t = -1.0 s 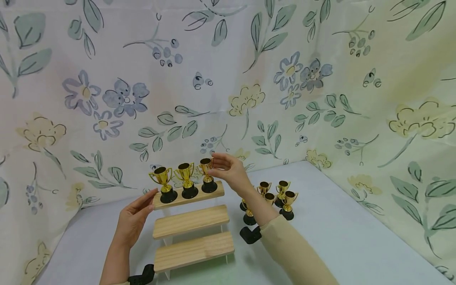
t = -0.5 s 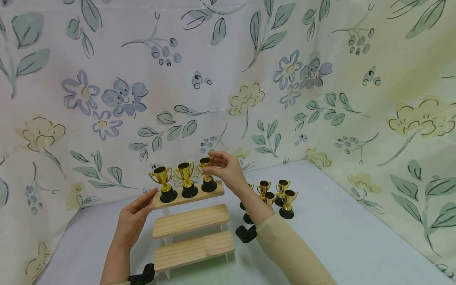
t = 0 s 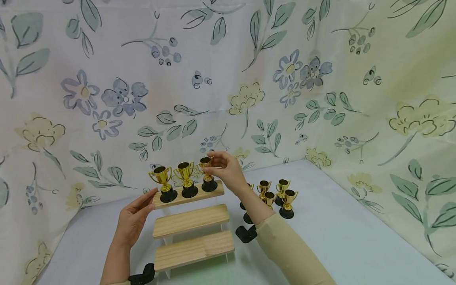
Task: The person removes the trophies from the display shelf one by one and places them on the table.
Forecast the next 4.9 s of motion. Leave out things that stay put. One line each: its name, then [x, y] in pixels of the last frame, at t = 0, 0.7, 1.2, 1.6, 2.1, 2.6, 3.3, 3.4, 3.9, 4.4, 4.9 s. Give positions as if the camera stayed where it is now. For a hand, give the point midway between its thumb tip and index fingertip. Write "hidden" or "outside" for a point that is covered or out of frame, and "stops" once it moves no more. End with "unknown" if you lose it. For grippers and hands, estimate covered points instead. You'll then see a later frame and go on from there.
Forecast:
small gold trophy with black base: [207, 174] [219, 173] [231, 171] [236, 175] [243, 183] [249, 194] [255, 208] [255, 210] [257, 220] [258, 226] [257, 227]
right hand: [204, 162] [218, 161] [232, 161] [237, 164] [244, 174] [250, 186] [255, 201] [256, 203] [257, 213] [259, 219] [258, 222]

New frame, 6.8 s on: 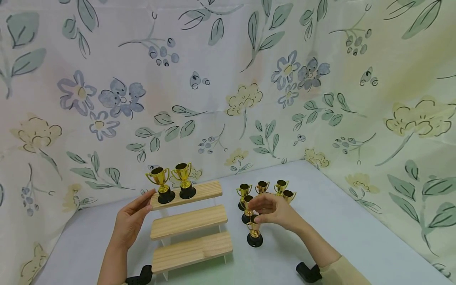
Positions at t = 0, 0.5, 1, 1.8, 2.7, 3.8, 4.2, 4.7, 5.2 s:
small gold trophy with black base: [185, 180] [185, 180] [185, 180] [185, 180] [185, 180] [193, 178] [199, 179] [215, 180] [226, 183]
right hand: [252, 213] [245, 199] [231, 190] [208, 168] [188, 162] [196, 161] [203, 162] [219, 163] [233, 168]

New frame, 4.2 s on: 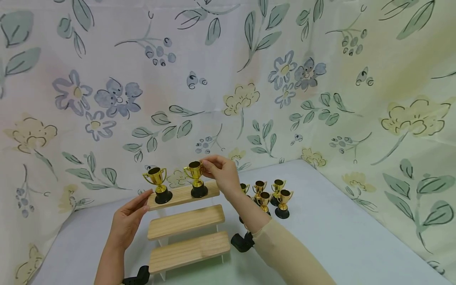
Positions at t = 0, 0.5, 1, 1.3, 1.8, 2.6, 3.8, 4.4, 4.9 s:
small gold trophy with black base: [197, 179] [212, 180] [223, 183] [231, 187] [250, 189] [268, 198] [274, 213] [272, 221] [272, 222]
right hand: [200, 162] [216, 163] [230, 167] [237, 172] [257, 175] [276, 184] [280, 200] [277, 208] [277, 210]

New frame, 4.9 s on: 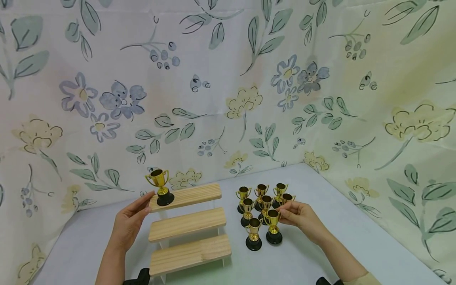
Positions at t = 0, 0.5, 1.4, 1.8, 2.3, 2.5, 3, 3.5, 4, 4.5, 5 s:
right hand: [279, 214] [279, 216] [280, 216] [280, 213] [282, 205] [282, 201] [279, 192] [257, 187] [225, 193] [194, 181] [177, 172]

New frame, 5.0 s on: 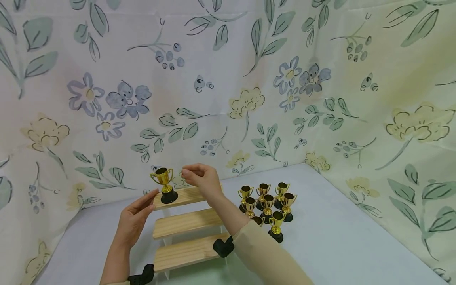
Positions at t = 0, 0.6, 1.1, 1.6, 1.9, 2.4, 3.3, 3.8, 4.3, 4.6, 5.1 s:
small gold trophy with black base: [165, 185] [165, 185] [165, 185] [168, 186] [177, 184] [198, 178] [234, 182] [252, 182] [270, 186] [281, 187] [292, 193]
right hand: [181, 170] [169, 168] [167, 169] [171, 169] [181, 168] [203, 162] [243, 167] [261, 168] [281, 171] [291, 173] [303, 180]

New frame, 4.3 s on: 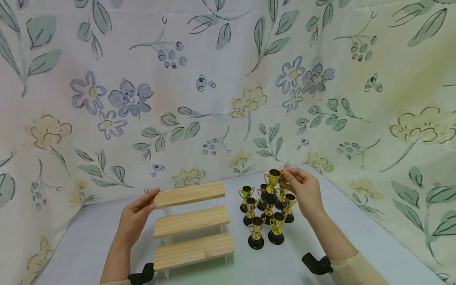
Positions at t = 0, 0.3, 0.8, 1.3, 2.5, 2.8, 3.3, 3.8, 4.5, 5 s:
small gold trophy with black base: [271, 186] [282, 188] [294, 194] [299, 201] [298, 219] [297, 223] stops
right hand: [282, 171] [293, 174] [305, 181] [310, 189] [307, 207] stops

